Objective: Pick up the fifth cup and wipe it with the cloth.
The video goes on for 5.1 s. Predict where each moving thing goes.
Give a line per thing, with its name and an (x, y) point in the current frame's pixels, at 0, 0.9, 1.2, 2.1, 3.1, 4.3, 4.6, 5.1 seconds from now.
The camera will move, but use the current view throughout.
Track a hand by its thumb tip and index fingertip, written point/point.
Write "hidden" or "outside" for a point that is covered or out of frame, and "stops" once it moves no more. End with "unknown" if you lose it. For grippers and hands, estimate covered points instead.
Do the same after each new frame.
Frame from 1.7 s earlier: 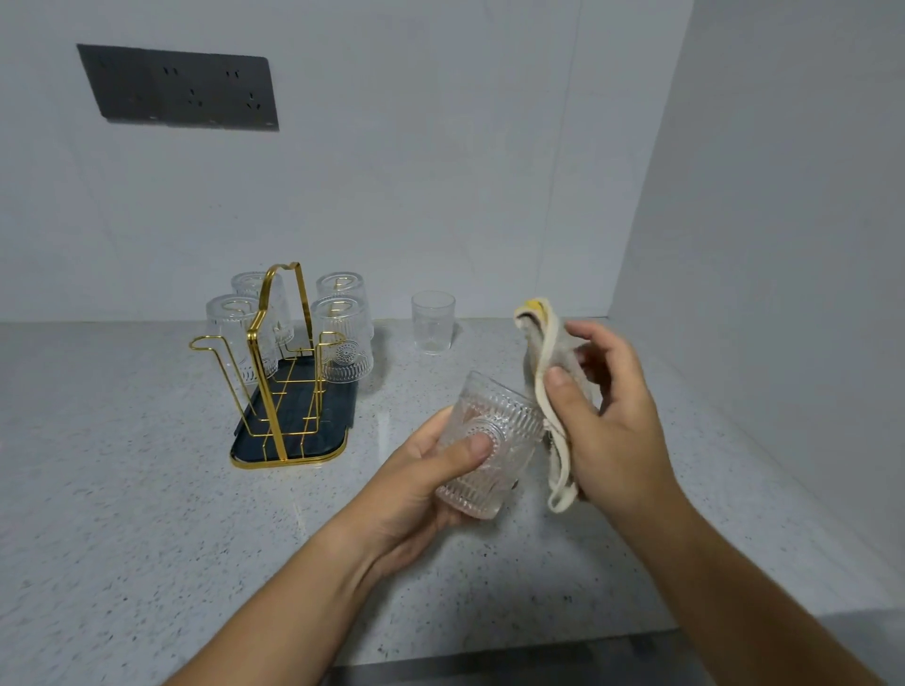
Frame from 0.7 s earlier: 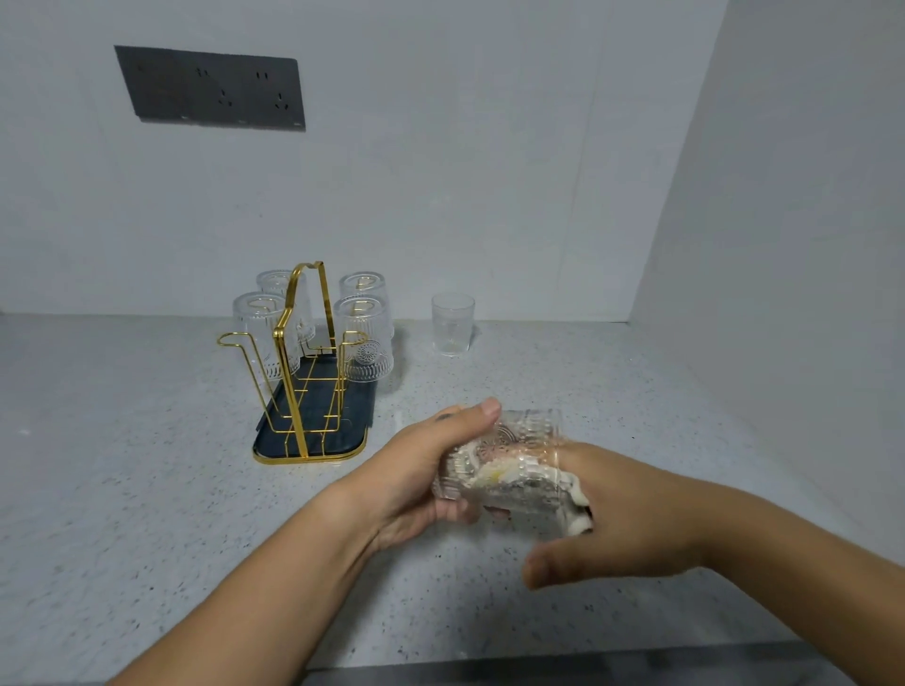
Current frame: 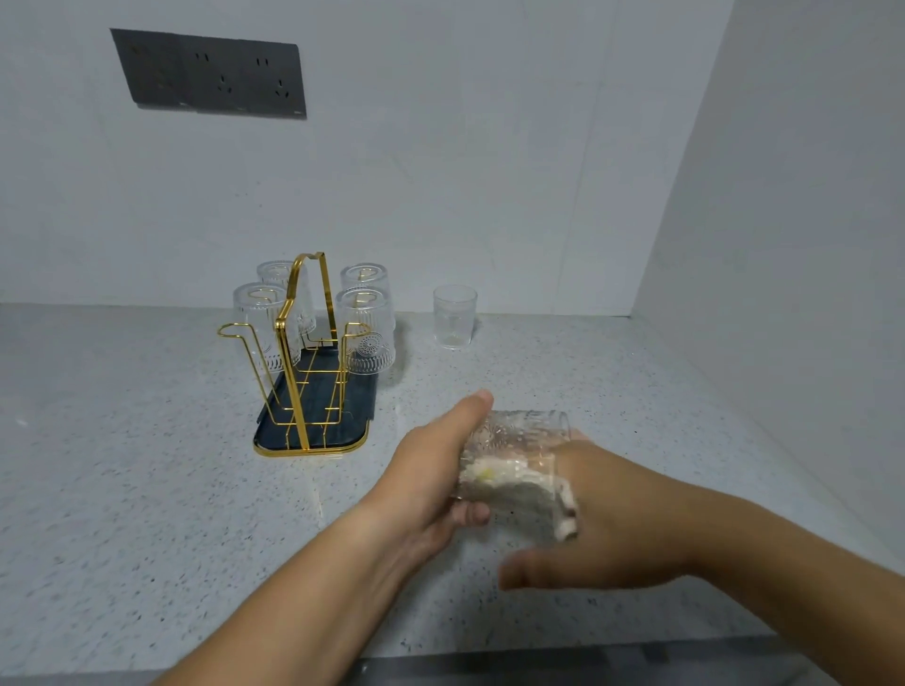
clear ribbed glass cup: (512, 457) (516, 465) (513, 455) (507, 470) (459, 446) (472, 435) (466, 413) (489, 438)
grey and yellow cloth: (520, 485) (526, 483) (529, 467) (518, 497) (549, 442) (514, 483) (520, 463) (520, 478)
left hand: (500, 393)/(508, 430) (508, 393)/(513, 433) (494, 384)/(484, 421) (502, 407)/(507, 448) (454, 397)/(462, 418) (455, 389)/(452, 407) (495, 414)/(455, 383) (484, 392)/(484, 418)
right hand: (482, 563)/(477, 500) (502, 547)/(465, 477) (487, 525)/(473, 488) (487, 579)/(459, 504) (531, 453)/(523, 437) (514, 445)/(503, 439) (541, 416)/(500, 425) (527, 452)/(509, 460)

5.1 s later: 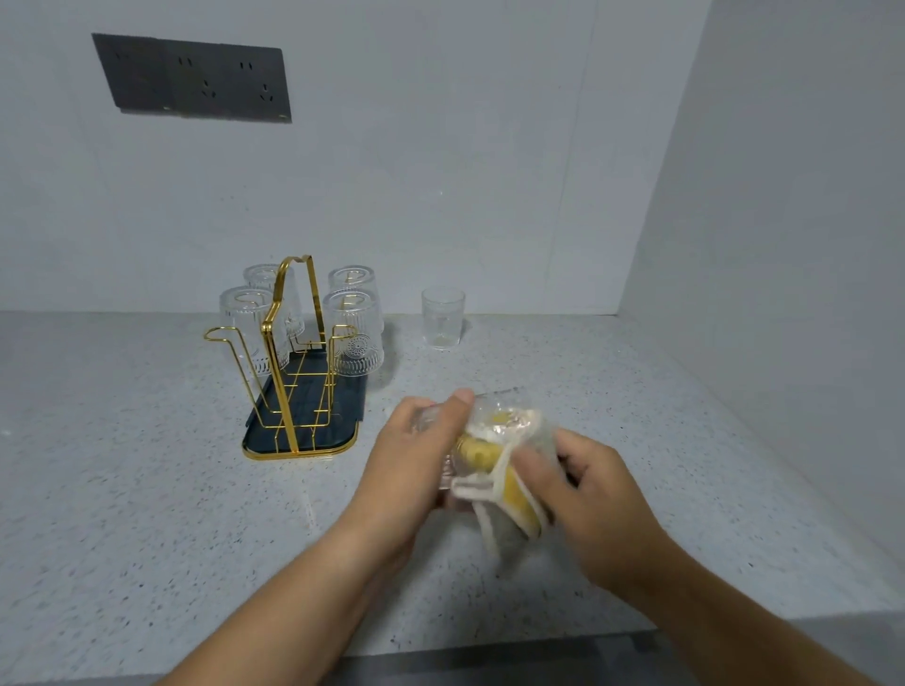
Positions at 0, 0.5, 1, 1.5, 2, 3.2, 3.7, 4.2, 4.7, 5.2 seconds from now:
clear ribbed glass cup: (474, 436) (472, 448) (475, 431) (473, 430) (479, 432) (440, 396) (453, 395) (449, 399) (446, 391) (437, 402)
grey and yellow cloth: (503, 474) (502, 484) (501, 479) (514, 481) (529, 478) (518, 462) (506, 478) (498, 483) (485, 499) (485, 514)
left hand: (468, 390)/(469, 416) (469, 388)/(490, 438) (484, 395)/(467, 405) (490, 416)/(460, 413) (500, 428)/(468, 418) (475, 392)/(460, 362) (497, 409)/(452, 371) (497, 414)/(457, 381) (499, 402)/(444, 372) (488, 412)/(437, 382)
right hand: (510, 448)/(493, 457) (489, 505)/(491, 496) (501, 479)/(489, 468) (528, 433)/(494, 453) (538, 433)/(504, 450) (534, 409)/(476, 407) (517, 399)/(453, 408) (514, 413)/(454, 411) (506, 424)/(451, 423) (503, 439)/(451, 450)

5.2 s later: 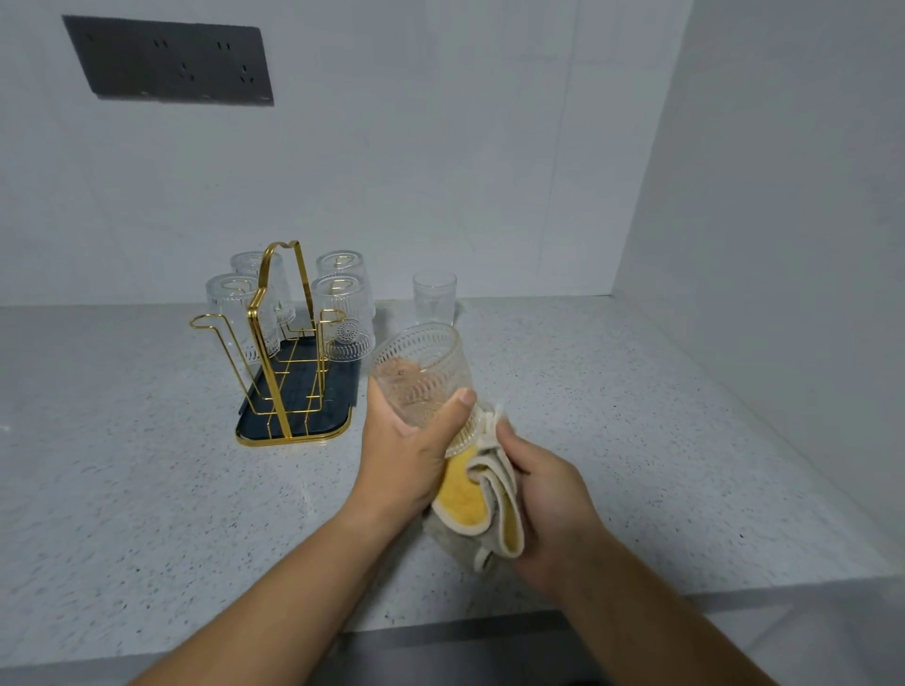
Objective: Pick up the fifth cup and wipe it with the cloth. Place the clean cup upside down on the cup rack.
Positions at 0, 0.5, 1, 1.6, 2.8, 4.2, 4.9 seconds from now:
clear ribbed glass cup: (426, 382) (424, 387) (433, 408) (360, 386) (187, 301) (213, 354) (216, 354)
grey and yellow cloth: (478, 492) (507, 454) (539, 438) (564, 451) stops
left hand: (477, 391)/(426, 363) (466, 386)/(428, 362) (475, 395)/(440, 377) (376, 373)/(374, 348) (72, 253)/(141, 262) (127, 316)/(186, 310) (191, 267)/(215, 273)
right hand: (492, 418)/(442, 430) (513, 400)/(481, 420) (526, 434)/(523, 423) (392, 398)/(355, 388) (153, 306)/(166, 250) (177, 359)/(194, 294) (390, 271)/(395, 262)

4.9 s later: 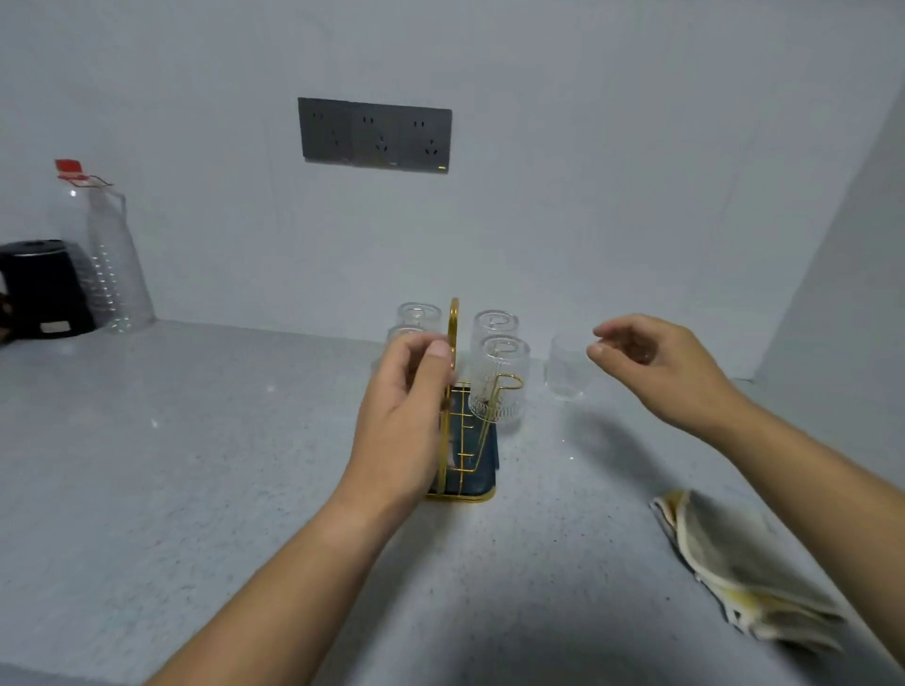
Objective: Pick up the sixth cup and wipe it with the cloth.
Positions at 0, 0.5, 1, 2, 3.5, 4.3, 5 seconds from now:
clear ribbed glass cup: (568, 365) (568, 365) (571, 364) (651, 413) (639, 521) (662, 475) (660, 485)
grey and yellow cloth: (742, 569) (742, 569) (742, 569) (742, 569) (738, 527) (714, 541) (716, 528)
left hand: (443, 337)/(461, 344) (586, 368)/(601, 377) (560, 344)/(583, 353) (650, 423)/(634, 374) (679, 538)/(656, 493) (720, 480)/(657, 438) (660, 466)/(653, 471)
right hand: (588, 349)/(590, 340) (614, 394)/(622, 379) (571, 378)/(580, 356) (660, 406)/(647, 393) (744, 461)/(772, 488) (750, 501)/(710, 442) (760, 515)/(741, 447)

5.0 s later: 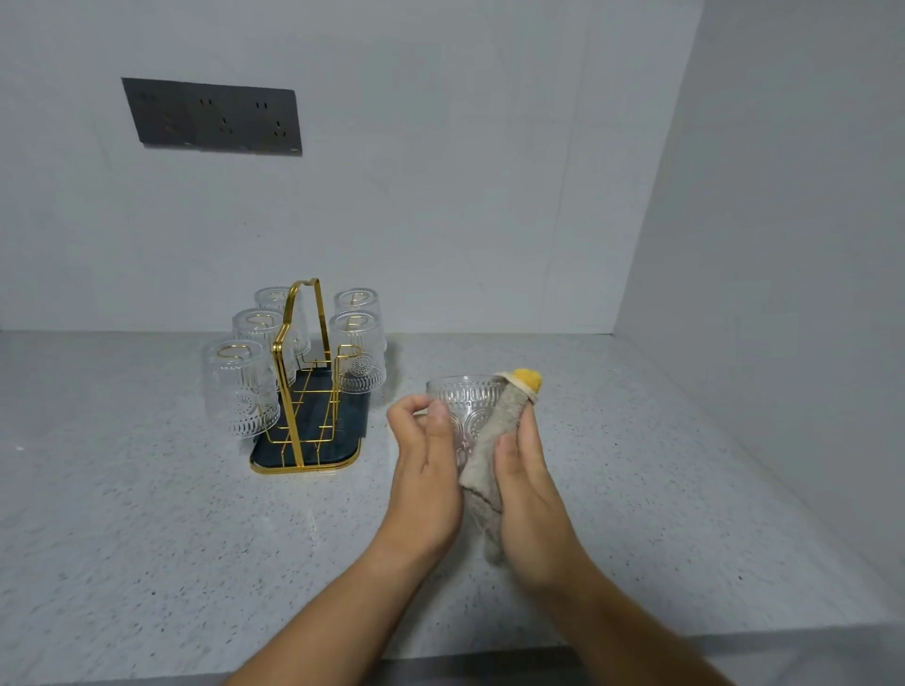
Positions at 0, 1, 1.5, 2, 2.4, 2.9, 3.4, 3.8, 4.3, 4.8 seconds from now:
clear ribbed glass cup: (464, 423) (452, 404) (465, 411) (473, 415) (473, 425) (472, 418) (467, 410) (477, 419) (462, 410) (463, 427)
grey and yellow cloth: (495, 450) (489, 434) (497, 446) (513, 437) (518, 418) (508, 428) (497, 460) (520, 407) (495, 444) (519, 455)
left hand: (446, 404)/(451, 411) (476, 386)/(479, 389) (457, 374)/(457, 399) (463, 356)/(466, 391) (503, 396)/(504, 397) (478, 388)/(480, 399) (456, 364)/(462, 386) (503, 384)/(517, 388) (477, 387)/(469, 396) (492, 410)/(482, 404)
right hand: (505, 430)/(516, 381) (493, 421)/(501, 368) (497, 437)/(514, 382) (515, 423)/(501, 378) (520, 382)/(498, 359) (509, 421)/(529, 372) (505, 446)/(516, 396) (525, 376)/(500, 348) (491, 443)/(505, 385) (522, 424)/(509, 404)

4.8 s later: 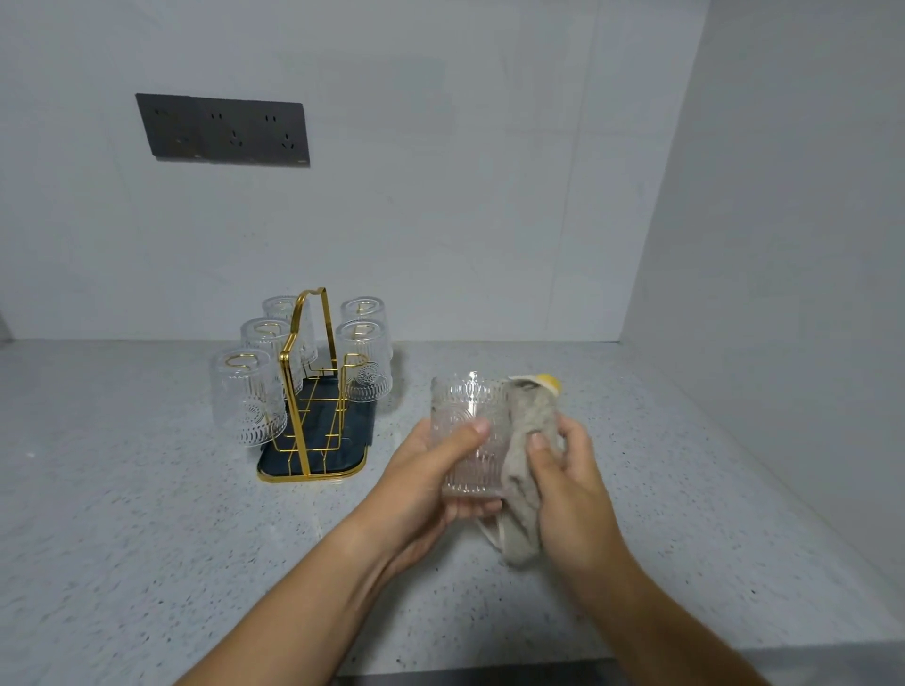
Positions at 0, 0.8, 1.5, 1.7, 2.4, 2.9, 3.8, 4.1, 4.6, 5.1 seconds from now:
clear ribbed glass cup: (470, 436) (470, 447) (485, 456) (488, 460) (485, 468) (497, 483) (485, 466) (482, 482) (480, 476) (470, 484)
grey and yellow cloth: (526, 464) (518, 401) (505, 466) (496, 469) (503, 482) (503, 490) (507, 483) (495, 467) (502, 490) (502, 489)
left hand: (498, 420)/(488, 413) (470, 434)/(495, 413) (470, 413)/(472, 437) (465, 400)/(477, 437) (492, 430)/(471, 433) (483, 422)/(495, 462) (481, 426)/(463, 420) (465, 424)/(469, 459) (478, 424)/(456, 435) (454, 436)/(475, 464)
right hand: (529, 434)/(516, 413) (504, 507)/(470, 419) (497, 481)/(461, 446) (486, 520)/(451, 488) (491, 526)/(464, 492) (481, 568)/(450, 512) (488, 536)/(450, 487) (477, 605)/(439, 507) (482, 558)/(439, 493) (491, 549)/(466, 481)

